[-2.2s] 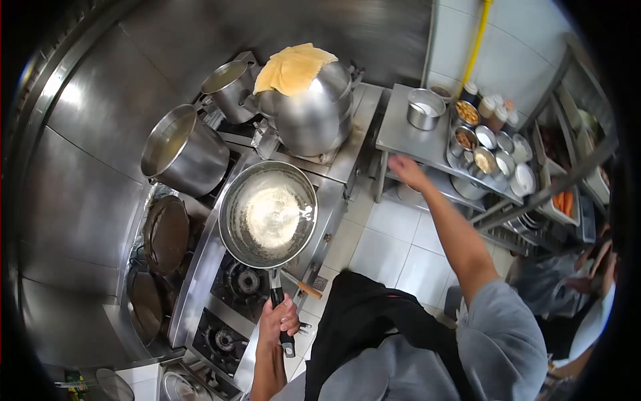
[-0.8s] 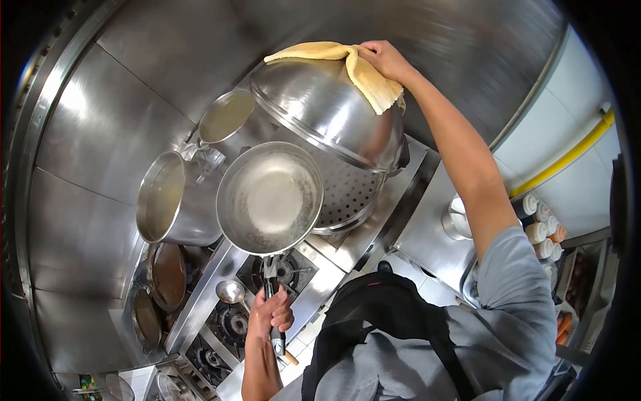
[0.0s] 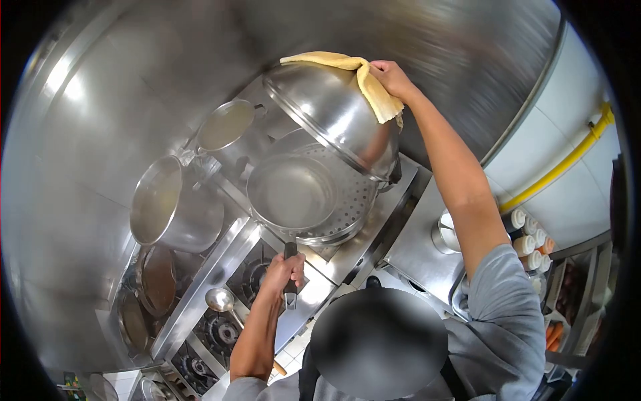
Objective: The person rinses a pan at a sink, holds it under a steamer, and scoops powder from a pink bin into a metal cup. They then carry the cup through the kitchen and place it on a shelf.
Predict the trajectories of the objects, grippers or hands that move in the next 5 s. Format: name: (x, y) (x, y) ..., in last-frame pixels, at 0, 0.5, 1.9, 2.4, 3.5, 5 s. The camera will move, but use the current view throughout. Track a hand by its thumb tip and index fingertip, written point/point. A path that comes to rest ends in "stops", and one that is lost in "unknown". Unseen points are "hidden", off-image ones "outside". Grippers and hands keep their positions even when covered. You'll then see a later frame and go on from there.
steel frying pan with black handle: (291, 193) (278, 188) (272, 184) (266, 182) (267, 178) (211, 228)
left hand: (303, 254)/(298, 259) (291, 254)/(290, 255) (282, 247)/(278, 251) (281, 245)/(276, 249) (281, 247)/(276, 251) (246, 310)/(247, 310)

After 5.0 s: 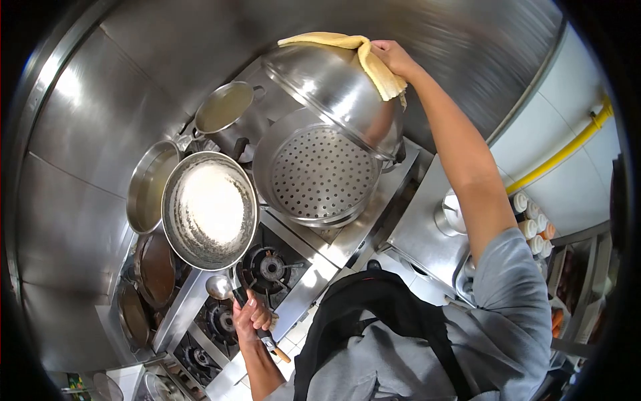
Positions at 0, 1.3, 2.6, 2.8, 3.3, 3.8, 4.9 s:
steel frying pan with black handle: (210, 212) (219, 274) (259, 268) (259, 268) (259, 268) (259, 268) hidden
domed steel steamer lid: (335, 95) (313, 163) (318, 153) stops
yellow cloth: (365, 55) (296, 137) (308, 127) stops
left hand: (250, 296)/(251, 295) (258, 328)/(256, 330) (313, 355)/(310, 353) (318, 350)/(318, 347) (380, 347)/(383, 343) (355, 354)/(353, 351) (527, 288)/(527, 282)
right hand: (364, 45)/(364, 53) (287, 124)/(293, 109) (389, 319)/(383, 316) (406, 336)/(404, 334) (384, 377)/(381, 375) (394, 391)/(393, 391) (397, 400)/(394, 399)

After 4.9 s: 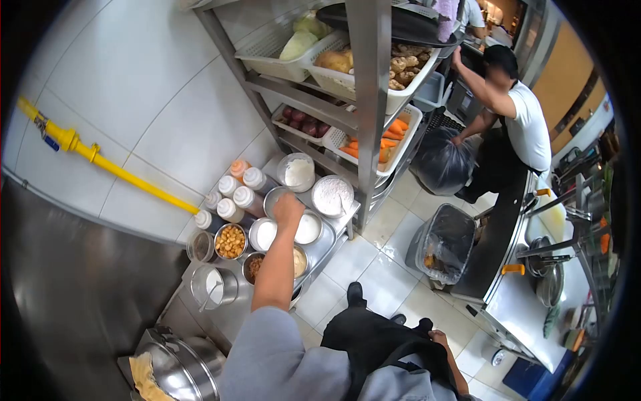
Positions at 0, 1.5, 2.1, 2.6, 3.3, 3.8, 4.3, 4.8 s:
metal seasoning cup: (278, 202) (448, 263) (500, 324) (515, 398) outside hidden hidden hidden
green wiping rag: (551, 321) (551, 321) (551, 321) (551, 321) (548, 365) (555, 355) (568, 318) hidden
left hand: (298, 199)/(292, 198) (326, 169)/(321, 172) (501, 309)/(494, 309) (519, 353)/(519, 351) (542, 368)/(549, 367) (555, 349)/(559, 345) (552, 346)/(550, 343) (578, 346)/(577, 346)
right hand: (429, 330)/(428, 331) (444, 288)/(457, 285) (491, 347)/(501, 346) outside unknown

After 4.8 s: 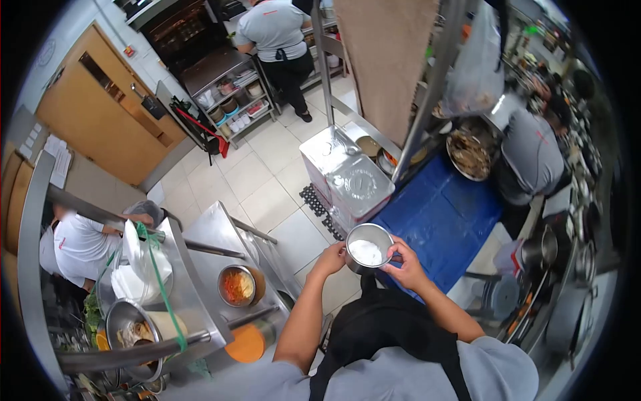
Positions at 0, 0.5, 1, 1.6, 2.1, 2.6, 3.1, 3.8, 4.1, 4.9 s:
metal seasoning cup: (368, 249) (337, 178) (283, 111) (301, 68) (341, 44) (380, 46) (410, 18) (427, 19) (405, 9) (390, 7)
left hand: (345, 251)/(348, 246) (321, 254)/(311, 254) (260, 174)/(262, 173) (242, 133)/(243, 135) (304, 83)/(302, 86) (362, 56)/(362, 59) (387, 25)/(389, 29) (422, 17)/(421, 17) (403, 6)/(404, 7) (390, 7)/(388, 6)
right hand: (382, 265)/(390, 255) (351, 187)/(356, 175) (287, 113)/(292, 106) (300, 69)/(306, 65) (334, 45)/(339, 44) (375, 47)/(379, 46) (409, 17)/(413, 16) (428, 16)/(430, 15) (430, 15)/(431, 15) (429, 29)/(428, 31)

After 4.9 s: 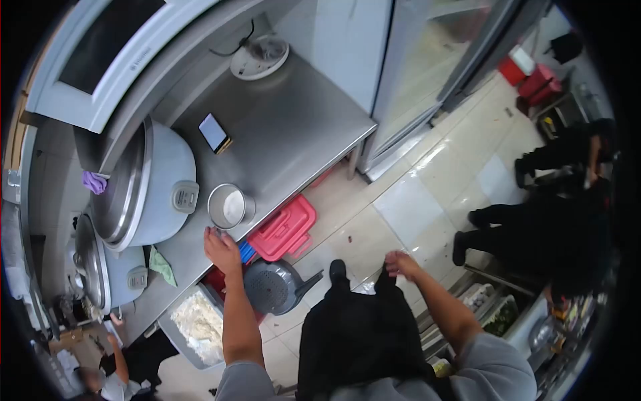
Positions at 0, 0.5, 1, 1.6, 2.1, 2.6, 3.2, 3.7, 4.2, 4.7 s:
metal seasoning cup: (230, 207) (266, 216) (468, 150) (548, 151) (552, 105) (573, 112) (575, 181) (570, 193) (572, 186) (583, 137)
left hand: (220, 231)/(213, 226) (285, 234)/(277, 236) (476, 164)/(471, 158) (534, 107)/(534, 107) (507, 86)/(507, 90) (539, 67)/(538, 68) (531, 67)/(528, 65) (534, 69)/(531, 68) (537, 68)/(533, 67) (552, 79)/(550, 80)
right hand: (389, 253)/(387, 254) (369, 230)/(366, 229) (494, 168)/(493, 159) (551, 152)/(551, 154) (557, 108)/(556, 109) (574, 111)/(574, 113) (579, 177)/(576, 176) (572, 188)/(573, 184) (574, 179)/(576, 176) (584, 131)/(586, 134)

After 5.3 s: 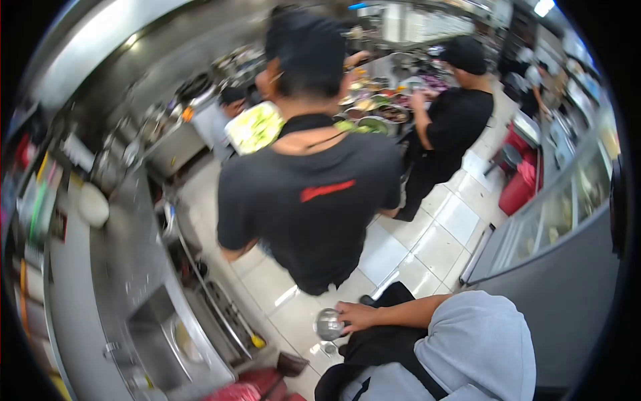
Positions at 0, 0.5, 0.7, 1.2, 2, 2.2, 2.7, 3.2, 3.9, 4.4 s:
metal seasoning cup: (330, 324) (445, 251) (468, 238) (499, 233) (537, 176) (545, 172) (553, 163) stops
pink lidded bin: hidden hidden hidden (536, 180) hidden hidden hidden hidden (527, 198) (528, 194)
left hand: (296, 376)/(295, 378) (368, 153)/(360, 151) (419, 201)/(415, 199) (487, 204)/(485, 207) (482, 161)/(480, 163) (481, 147)/(481, 148) (504, 145)/(502, 147) (514, 159)/(521, 162) (519, 175)/(529, 177) (523, 175)/(532, 178)
right hand: (344, 331)/(340, 320) (448, 248)/(452, 246) (475, 229)/(479, 234) (507, 223)/(508, 231) (539, 170)/(542, 173) (547, 164)/(549, 165) (531, 173)/(531, 174) (528, 210)/(529, 213) (528, 203)/(527, 205) (526, 196)/(526, 199)

